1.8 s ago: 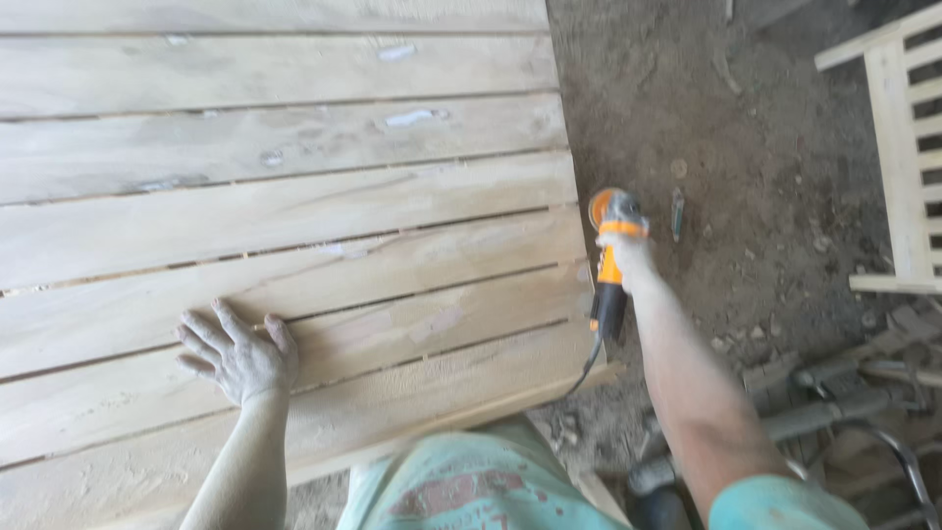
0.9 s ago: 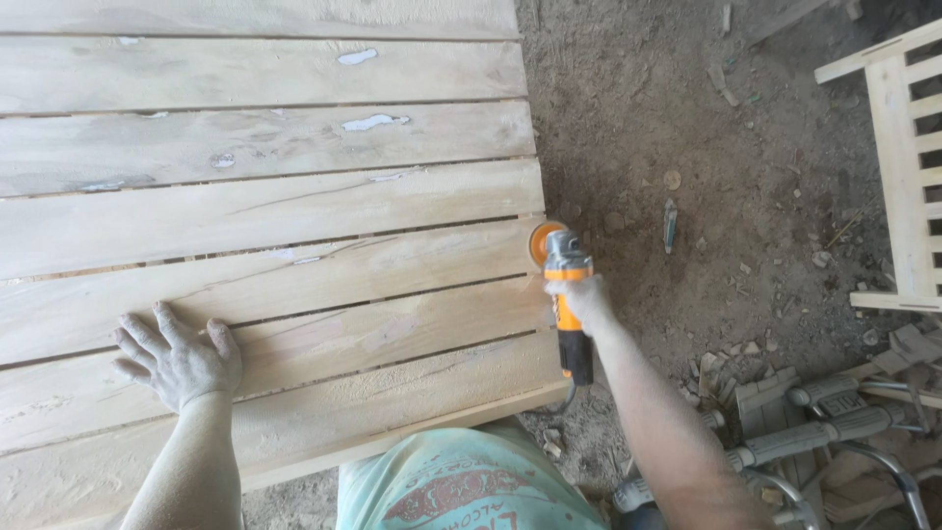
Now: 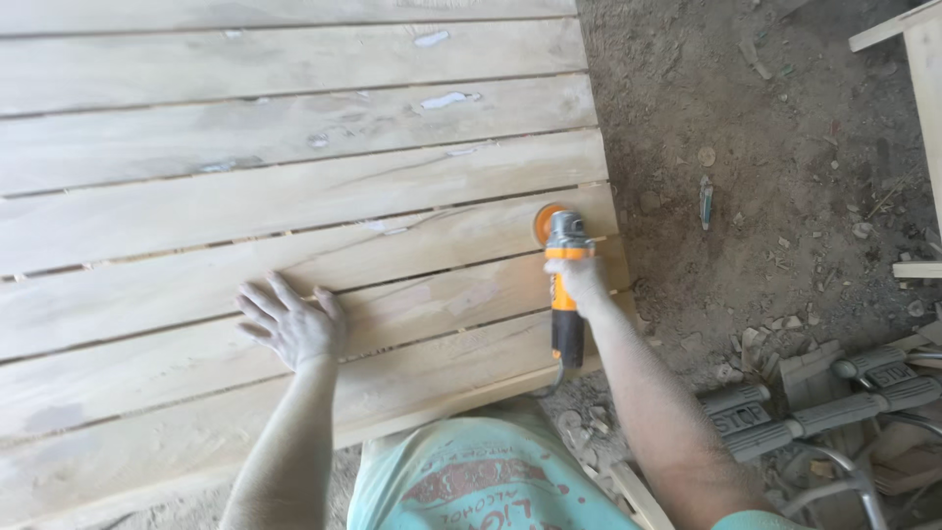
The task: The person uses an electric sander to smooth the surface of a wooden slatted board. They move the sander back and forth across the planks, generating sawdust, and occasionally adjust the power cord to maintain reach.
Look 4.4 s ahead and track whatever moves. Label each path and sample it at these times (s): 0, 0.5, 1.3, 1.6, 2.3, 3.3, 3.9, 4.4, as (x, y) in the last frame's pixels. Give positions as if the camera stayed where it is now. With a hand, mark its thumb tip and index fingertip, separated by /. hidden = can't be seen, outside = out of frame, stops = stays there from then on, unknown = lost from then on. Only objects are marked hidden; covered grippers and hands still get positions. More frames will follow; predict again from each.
orange corded disc sander: (567, 271) (452, 279) (498, 250) (420, 251) (474, 218) (490, 201) (494, 208) (394, 226)
left hand: (322, 293)/(267, 277) (308, 272)/(258, 247) (309, 247)/(257, 223) (332, 272)/(293, 240) (188, 241)/(123, 214) (202, 240)/(139, 216) (199, 236)/(136, 213) (196, 226)/(129, 204)
right hand: (547, 273)/(551, 269) (433, 287)/(451, 281) (476, 245)/(487, 241) (404, 261)/(427, 259) (454, 209)/(464, 202) (466, 197)/(473, 193) (474, 200)/(483, 192) (378, 242)/(392, 231)

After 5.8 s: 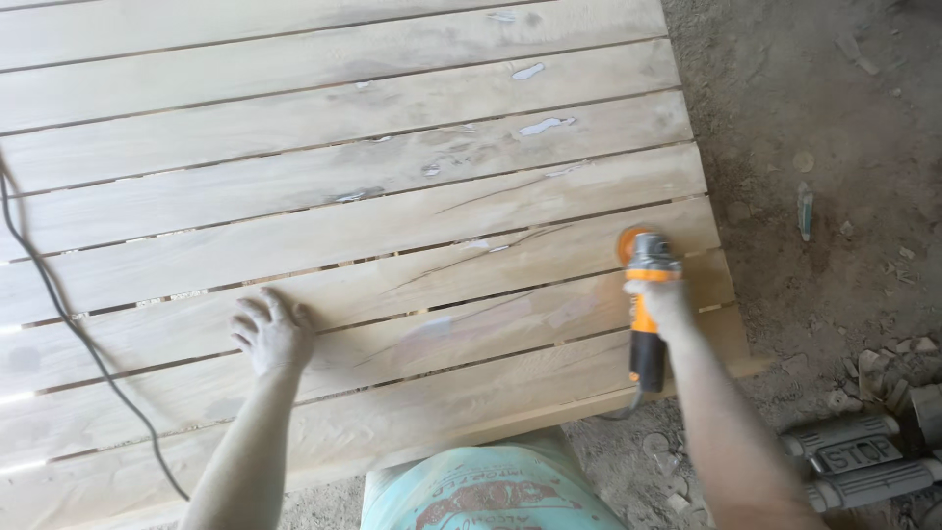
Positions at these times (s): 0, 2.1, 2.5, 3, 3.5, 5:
orange corded disc sander: (649, 290) (273, 293) (338, 280) (361, 254) (149, 355) (245, 311)
right hand: (627, 287)/(633, 276) (256, 302)/(279, 286) (315, 283)/(333, 270) (341, 260)/(352, 253) (183, 358)/(211, 340) (289, 313)/(308, 303)

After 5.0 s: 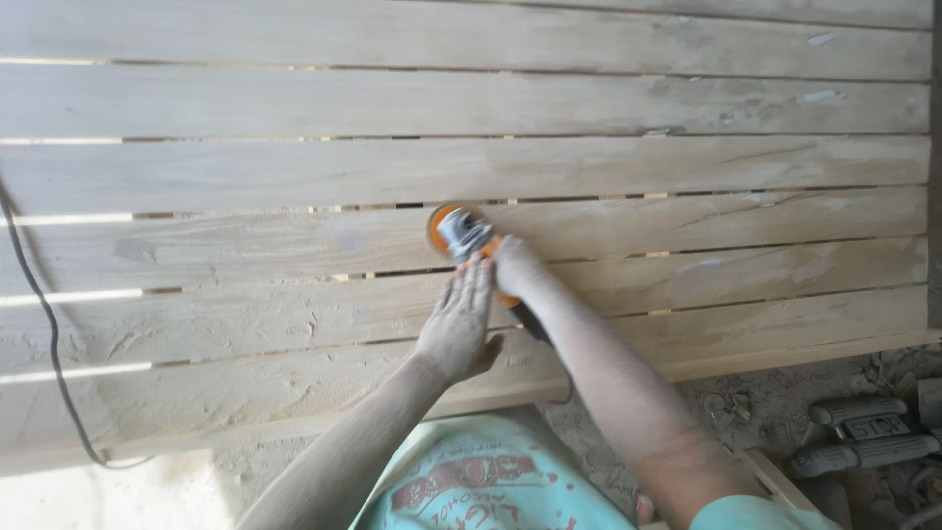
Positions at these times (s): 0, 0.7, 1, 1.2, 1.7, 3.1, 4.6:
orange corded disc sander: (484, 255) (634, 258) (688, 268) (648, 283) (462, 279) (625, 270) outside
left hand: (501, 333)/(488, 261) (644, 330)/(651, 255) (677, 317)/(708, 257) (633, 336)/(662, 274) (450, 360)/(449, 283) (536, 327)/(555, 281) outside
right hand: (489, 267)/(503, 262) (610, 266)/(625, 266) (663, 262)/(663, 274) (621, 276)/(628, 288) (453, 282)/(477, 285) (605, 263)/(612, 260) outside

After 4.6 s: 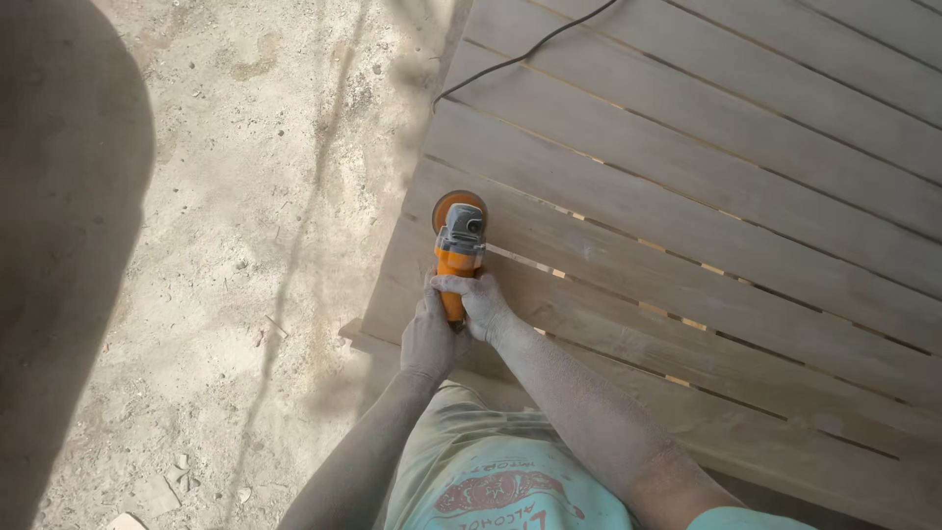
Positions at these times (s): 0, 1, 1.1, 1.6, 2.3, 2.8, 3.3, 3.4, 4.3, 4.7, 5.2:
orange corded disc sander: (458, 262) (635, 305) (672, 316) (640, 307) (446, 294) (595, 291) (677, 306) (624, 293) (590, 269) (751, 333) (638, 292)
left hand: (464, 320)/(426, 265) (631, 372)/(602, 306) (662, 383)/(638, 315) (630, 374)/(606, 310) (474, 357)/(416, 308) (597, 363)/(562, 299) (660, 371)/(644, 304) (617, 365)/(589, 298) (590, 349)/(557, 283) (713, 387)/(710, 325) (634, 364)/(602, 298)
right hand: (439, 279)/(439, 266) (619, 309)/(613, 305) (656, 316)/(648, 313) (623, 312)/(618, 306) (434, 306)/(435, 296) (582, 300)/(578, 294) (662, 309)/(652, 305) (609, 299)/(602, 293) (576, 285)/(572, 278) (735, 332)/(719, 328) (622, 298)/(613, 289)

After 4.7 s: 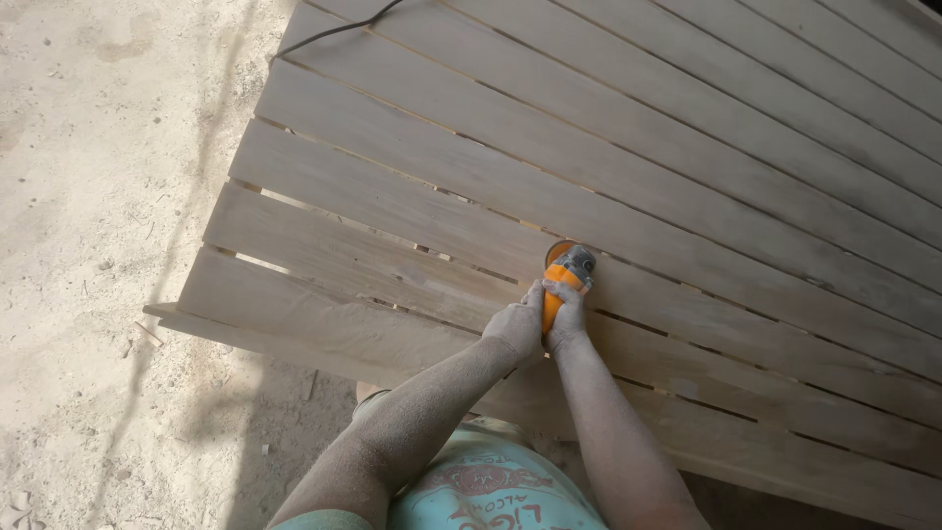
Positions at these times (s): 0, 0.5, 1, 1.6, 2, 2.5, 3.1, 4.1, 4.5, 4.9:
orange corded disc sander: (561, 284) (446, 245) (277, 232) (271, 205) (271, 219) (264, 232) (279, 253) (545, 337) (363, 296) (448, 318)
left hand: (531, 340)/(526, 280) (442, 315)/(411, 253) (300, 303)/(244, 251) (286, 283)/(242, 226) (281, 295)/(243, 233) (275, 307)/(238, 250) (295, 333)/(251, 277) (517, 401)/(512, 336) (383, 369)/(331, 306) (455, 386)/(411, 321)
right hand: (545, 283)/(536, 283) (431, 252)/(430, 247) (263, 244)/(272, 241) (254, 217)/(265, 217) (257, 228)/(269, 226) (248, 240)/(256, 242) (262, 266)/(274, 262) (531, 343)/(528, 335) (347, 304)/(351, 298) (430, 322)/(433, 314)

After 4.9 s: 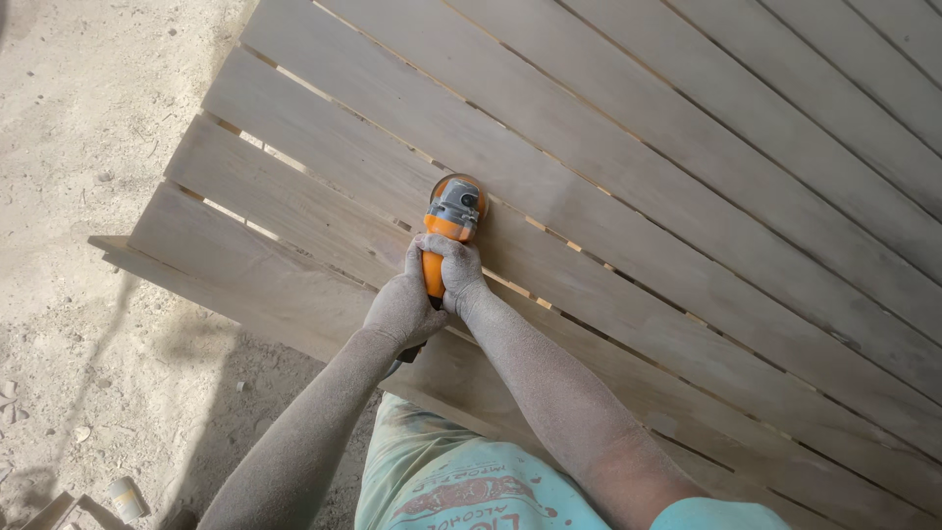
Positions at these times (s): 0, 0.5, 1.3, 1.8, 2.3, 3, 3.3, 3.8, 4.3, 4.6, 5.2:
orange corded disc sander: (445, 237) (661, 317) (464, 246) (504, 254) (708, 334) (626, 349) (492, 276) (598, 335) (796, 406) (700, 354) (485, 259)
left hand: (440, 307)/(405, 234) (631, 375)/(631, 303) (474, 318)/(429, 252) (502, 338)/(467, 260) (695, 407)/(684, 324) (618, 419)/(593, 348) (499, 344)/(457, 287) (594, 401)/(563, 332) (761, 448)/(763, 390) (680, 420)/(665, 351) (503, 332)/(456, 274)
right hand: (425, 237)/(429, 231) (645, 314)/(645, 304) (448, 254)/(447, 248) (485, 262)/(486, 256) (691, 330)/(685, 317) (611, 350)/(607, 343) (482, 285)/(479, 279) (582, 335)/(579, 328) (778, 397)/(763, 388) (683, 355)/(674, 348) (475, 271)/(472, 266)

